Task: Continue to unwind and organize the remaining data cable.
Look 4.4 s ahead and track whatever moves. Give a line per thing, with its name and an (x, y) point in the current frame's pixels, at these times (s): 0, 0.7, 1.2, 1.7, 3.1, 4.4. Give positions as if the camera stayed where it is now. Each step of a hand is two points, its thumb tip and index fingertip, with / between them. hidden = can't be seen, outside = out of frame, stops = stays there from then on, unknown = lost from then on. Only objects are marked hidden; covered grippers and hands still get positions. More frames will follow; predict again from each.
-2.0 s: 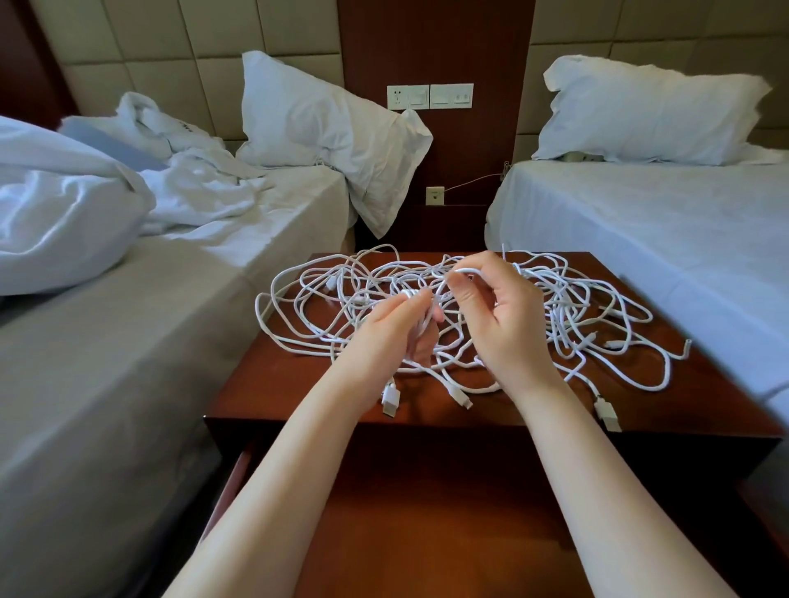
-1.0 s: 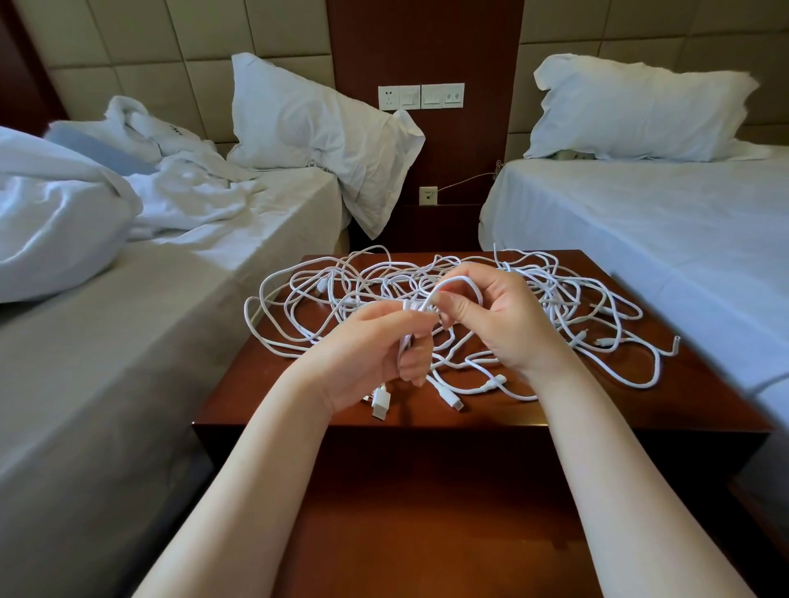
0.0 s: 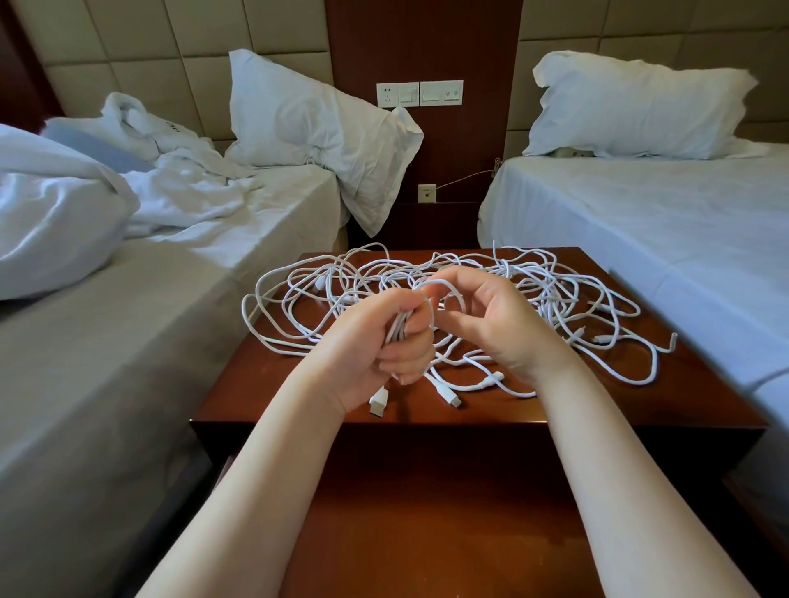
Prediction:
white data cable: (415, 313) (395, 291) (367, 298) (324, 285) (333, 257) (384, 302)
left hand: (424, 301)/(407, 334) (395, 270)/(387, 300) (347, 258)/(351, 272) (320, 267)/(347, 302) (325, 225)/(329, 265) (408, 320)/(387, 330)
right hand: (417, 306)/(411, 295) (423, 298)/(403, 271) (385, 346)/(370, 351) (405, 314)/(404, 330) (412, 316)/(407, 334) (426, 304)/(427, 303)

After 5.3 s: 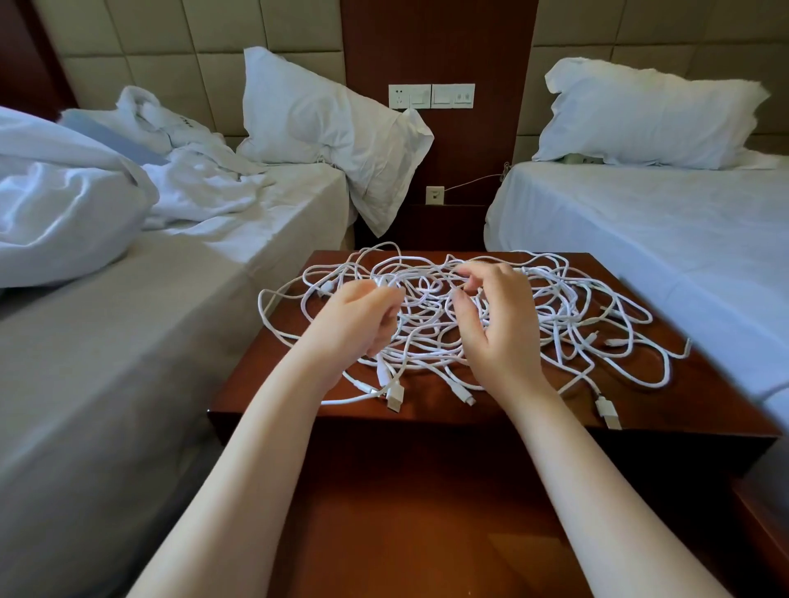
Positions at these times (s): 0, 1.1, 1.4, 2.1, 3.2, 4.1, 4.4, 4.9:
white data cable: (392, 296) (405, 307) (411, 318) (401, 328) (409, 295) (374, 290) (371, 283) (411, 291)
left hand: (395, 301)/(377, 318) (417, 280)/(394, 322) (422, 280)/(393, 330) (389, 270)/(387, 298) (367, 249)/(394, 300) (327, 249)/(351, 292) (316, 239)/(349, 291) (369, 241)/(389, 286)
right hand: (457, 286)/(454, 269) (423, 289)/(402, 262) (420, 293)/(403, 305) (408, 293)/(415, 323) (433, 268)/(428, 303) (401, 303)/(408, 330) (393, 317)/(401, 348) (422, 323)/(436, 345)

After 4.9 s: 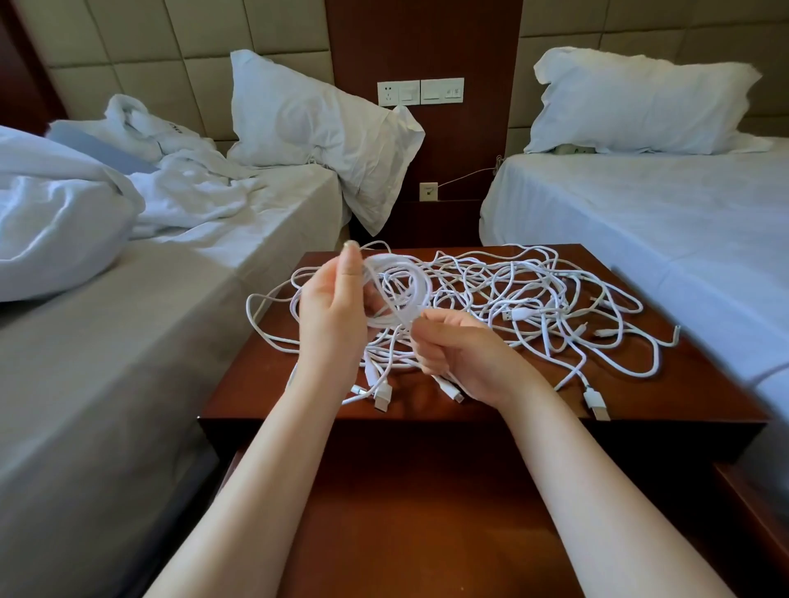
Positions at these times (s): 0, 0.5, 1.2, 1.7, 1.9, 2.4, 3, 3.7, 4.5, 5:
white data cable: (393, 291) (432, 335) (459, 358) (430, 346) (436, 341) (440, 335) (427, 315) (391, 276) (443, 337) (390, 299)
left hand: (348, 242)/(370, 286) (422, 283)/(415, 336) (464, 324)/(442, 367) (436, 310)/(421, 363) (436, 305)/(428, 336) (430, 298)/(434, 323) (408, 292)/(410, 322) (364, 251)/(361, 278) (433, 300)/(419, 319) (366, 273)/(368, 290)
right hand: (407, 322)/(420, 343) (423, 325)/(398, 327) (442, 293)/(466, 316) (429, 278)/(439, 310) (441, 275)/(450, 306) (438, 270)/(451, 305) (437, 255)/(450, 293) (385, 327)/(392, 342) (446, 276)/(461, 306) (399, 313)/(400, 336)

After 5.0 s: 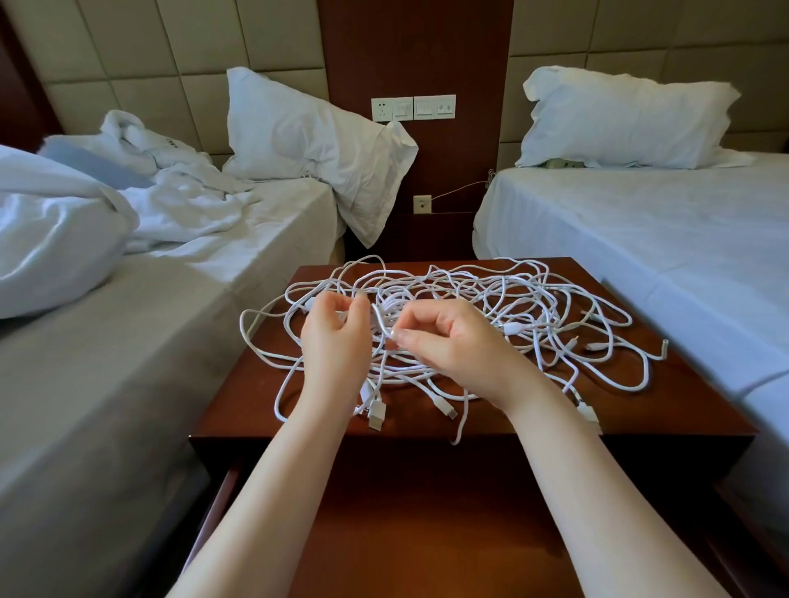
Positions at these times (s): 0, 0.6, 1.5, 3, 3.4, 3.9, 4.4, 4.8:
white data cable: (383, 316) (386, 286) (426, 338) (427, 349) (401, 336) (373, 291) (380, 303) (403, 298)
left hand: (360, 289)/(361, 306) (358, 268)/(363, 293) (416, 301)/(407, 325) (426, 313)/(406, 334) (381, 306)/(378, 325) (346, 272)/(346, 297) (369, 291)/(366, 317) (377, 281)/(402, 313)
right hand: (392, 330)/(393, 353) (390, 328)/(393, 350) (433, 291)/(451, 319) (429, 298)/(433, 323) (414, 297)/(418, 324) (384, 313)/(389, 333) (384, 314)/(399, 255) (398, 301)/(408, 299)

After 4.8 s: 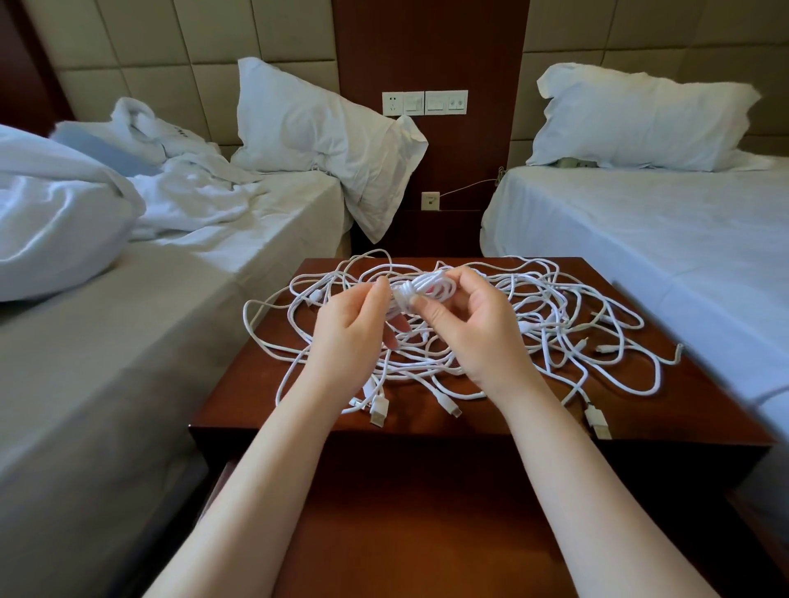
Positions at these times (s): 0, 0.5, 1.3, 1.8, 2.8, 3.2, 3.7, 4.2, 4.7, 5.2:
white data cable: (411, 292) (399, 296) (403, 306) (413, 310) (391, 340) (385, 333) (384, 323) (379, 313) (380, 315) (302, 429)
left hand: (384, 274)/(408, 308) (375, 279)/(388, 305) (377, 287)/(388, 323) (414, 319)/(415, 294) (392, 320)/(385, 334) (389, 319)/(388, 334) (383, 298)/(386, 315) (367, 290)/(377, 307) (362, 280)/(371, 307) (271, 394)/(287, 413)
right hand: (405, 295)/(415, 294) (412, 299)/(394, 295) (401, 312)/(406, 289) (422, 303)/(419, 296) (410, 332)/(413, 344) (413, 326)/(411, 334) (400, 324)/(406, 311) (389, 333)/(389, 296) (390, 329)/(390, 298) (310, 445)/(314, 416)

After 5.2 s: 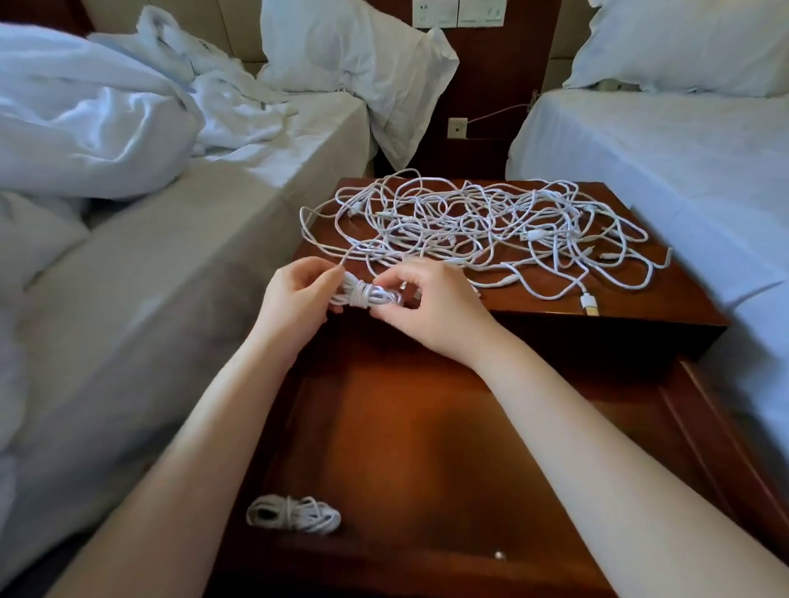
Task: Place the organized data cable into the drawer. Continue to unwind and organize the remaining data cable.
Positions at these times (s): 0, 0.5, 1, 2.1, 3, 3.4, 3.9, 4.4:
white data cable: (361, 293) (318, 426) (302, 480) (324, 487) hidden hidden hidden hidden
left hand: (338, 267)/(351, 280) (302, 386)/(306, 387) (300, 392)/(301, 392) (423, 232)/(422, 237) (428, 259)/(409, 248) (416, 254)/(396, 254) (398, 223)/(376, 186) (393, 205)/(404, 194)
right hand: (370, 301)/(371, 283) (325, 437)/(328, 422) (309, 474)/(310, 466) (471, 248)/(463, 242) (460, 236)/(456, 239) (421, 224)/(424, 210) (451, 205)/(447, 213) (444, 231)/(441, 241)

